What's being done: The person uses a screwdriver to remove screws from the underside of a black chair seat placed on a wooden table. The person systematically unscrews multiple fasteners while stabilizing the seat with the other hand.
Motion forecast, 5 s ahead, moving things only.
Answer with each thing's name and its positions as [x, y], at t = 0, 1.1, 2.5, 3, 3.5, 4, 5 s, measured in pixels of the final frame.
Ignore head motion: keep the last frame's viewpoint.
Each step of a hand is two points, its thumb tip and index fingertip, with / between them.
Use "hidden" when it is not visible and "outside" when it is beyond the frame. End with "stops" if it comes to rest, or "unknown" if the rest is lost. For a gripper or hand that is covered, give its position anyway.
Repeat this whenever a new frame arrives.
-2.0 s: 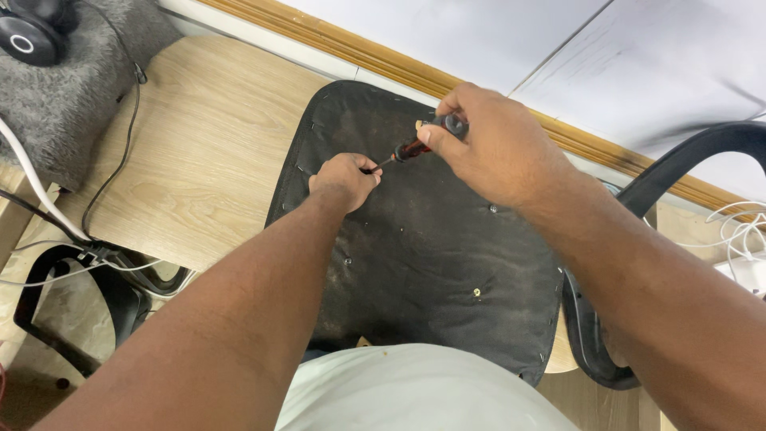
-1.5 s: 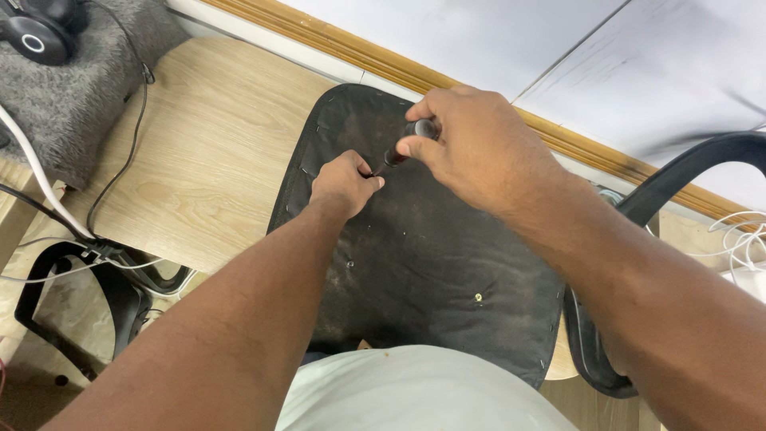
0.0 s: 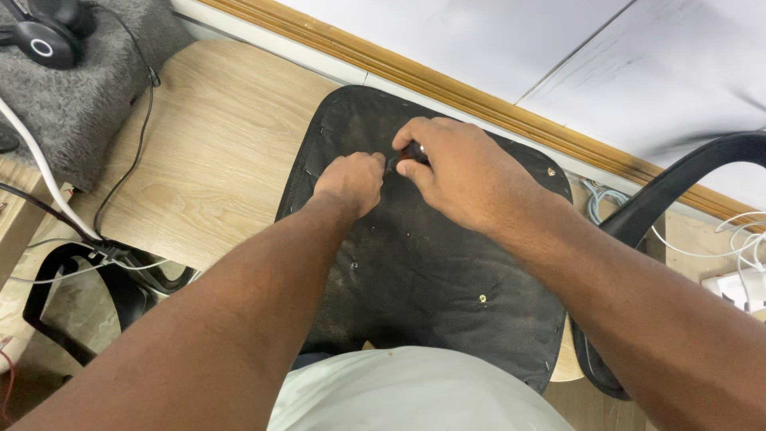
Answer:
red and black screwdriver: [405, 154] [495, 182] [495, 177] [495, 175] [492, 177] [437, 162] [426, 152]
left hand: [374, 181]/[371, 171] [370, 177]/[367, 182] [375, 170]/[376, 195] [368, 185]/[364, 188] [379, 165]/[369, 169] [381, 173]/[371, 180] [378, 183]/[381, 176]
right hand: [398, 165]/[403, 141] [501, 166]/[513, 167] [502, 161]/[514, 161] [502, 160]/[512, 162] [497, 162]/[513, 154] [447, 156]/[453, 145] [431, 152]/[438, 139]

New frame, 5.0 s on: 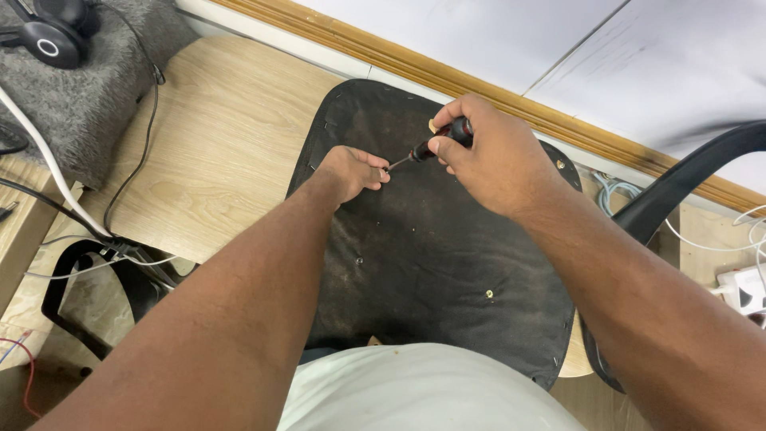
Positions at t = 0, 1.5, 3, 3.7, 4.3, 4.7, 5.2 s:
red and black screwdriver: [430, 147] [406, 140] [385, 141] [406, 125] [411, 129] [421, 131] [419, 135]
right hand: [434, 147]/[442, 133] [402, 144]/[434, 127] [377, 152]/[366, 130] [404, 126]/[396, 95] [419, 127]/[413, 99] [418, 132]/[450, 109] [410, 121]/[433, 95]

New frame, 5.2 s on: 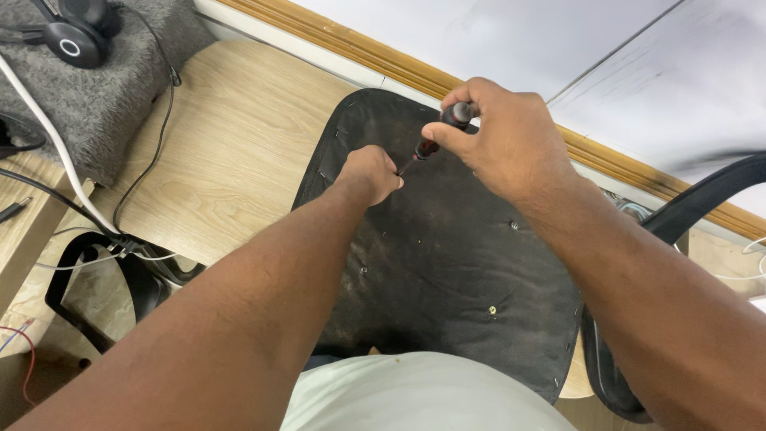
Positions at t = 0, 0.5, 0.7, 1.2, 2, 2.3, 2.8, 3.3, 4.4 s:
red and black screwdriver: [432, 142] [427, 140] [429, 142] [428, 141] [440, 152] [435, 149] [442, 149] [487, 157] [502, 186]
left hand: [402, 184]/[390, 171] [394, 181]/[392, 177] [395, 182]/[395, 175] [399, 186]/[398, 179] [398, 185]/[400, 179] [398, 185]/[400, 181] [399, 185]/[397, 183] [396, 183]/[383, 176] [380, 179]/[378, 183]
right hand: [424, 128]/[447, 104] [433, 142]/[438, 117] [429, 137]/[458, 116] [430, 125]/[460, 112] [443, 139]/[459, 122] [445, 152]/[454, 126] [454, 157]/[448, 132] [500, 135]/[523, 138] [503, 163]/[512, 179]

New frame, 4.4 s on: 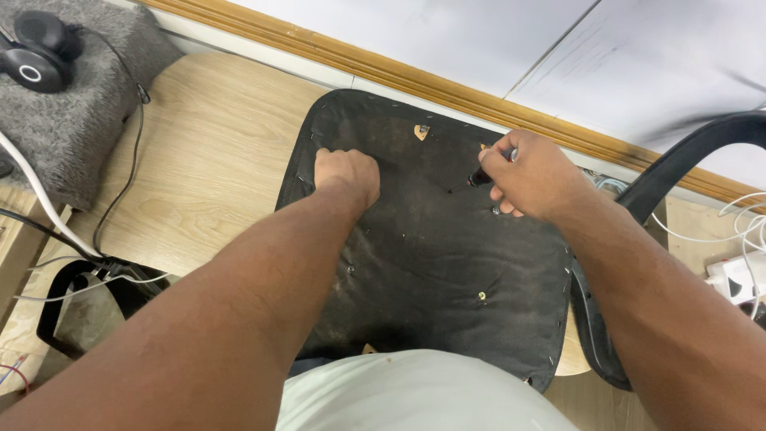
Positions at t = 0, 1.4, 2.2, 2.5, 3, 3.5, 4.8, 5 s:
left hand: [363, 178]/[362, 182] [378, 170]/[368, 184] [363, 174]/[357, 179] stops

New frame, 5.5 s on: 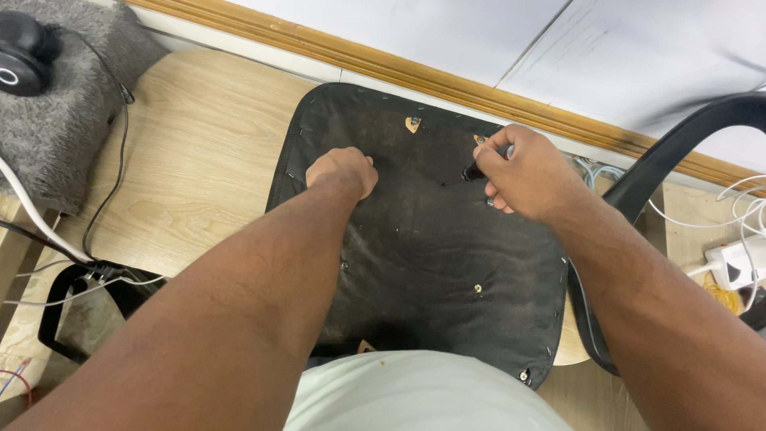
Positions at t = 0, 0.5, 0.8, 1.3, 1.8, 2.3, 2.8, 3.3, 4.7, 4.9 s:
red and black screwdriver: [475, 171] [470, 172] [432, 163] [400, 149] [398, 152] [396, 147] [368, 140] [381, 135] [388, 135] [381, 136]
left hand: [367, 158]/[354, 174] [369, 167]/[359, 185] [356, 193]/[355, 204] [361, 175]/[361, 175] [362, 177]/[361, 174] [357, 180]/[357, 166] [358, 179]/[362, 175] [358, 181]/[357, 179] [362, 191]/[353, 169] [365, 190]/[355, 171]
right hand: [479, 151]/[488, 161] [467, 149]/[479, 159] [441, 151]/[446, 157] [405, 142]/[415, 139] [403, 140]/[414, 138] [396, 133]/[420, 122] [379, 149]/[361, 122] [369, 133]/[379, 105] [397, 128]/[395, 108] [384, 139]/[384, 115]

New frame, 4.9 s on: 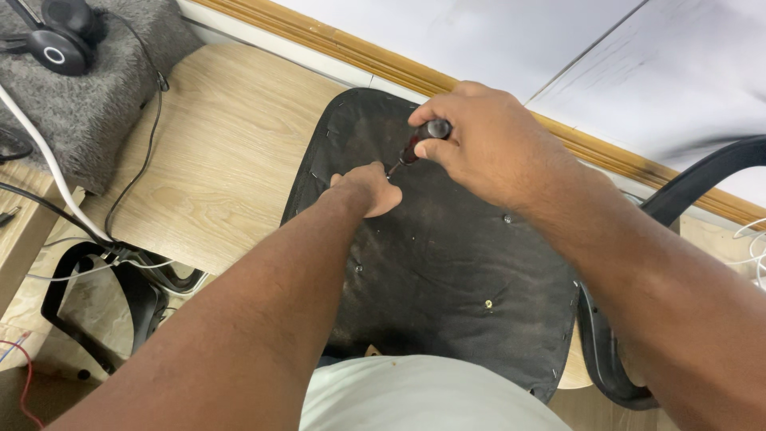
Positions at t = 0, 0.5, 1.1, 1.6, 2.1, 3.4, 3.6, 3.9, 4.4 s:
right hand: [420, 147]/[421, 124] [428, 153]/[420, 125] [427, 148]/[417, 125] [425, 149]/[424, 124] [419, 136]/[448, 120] [430, 152]/[425, 128] [430, 142]/[451, 128] [432, 155]/[426, 132] [426, 149]/[442, 132]

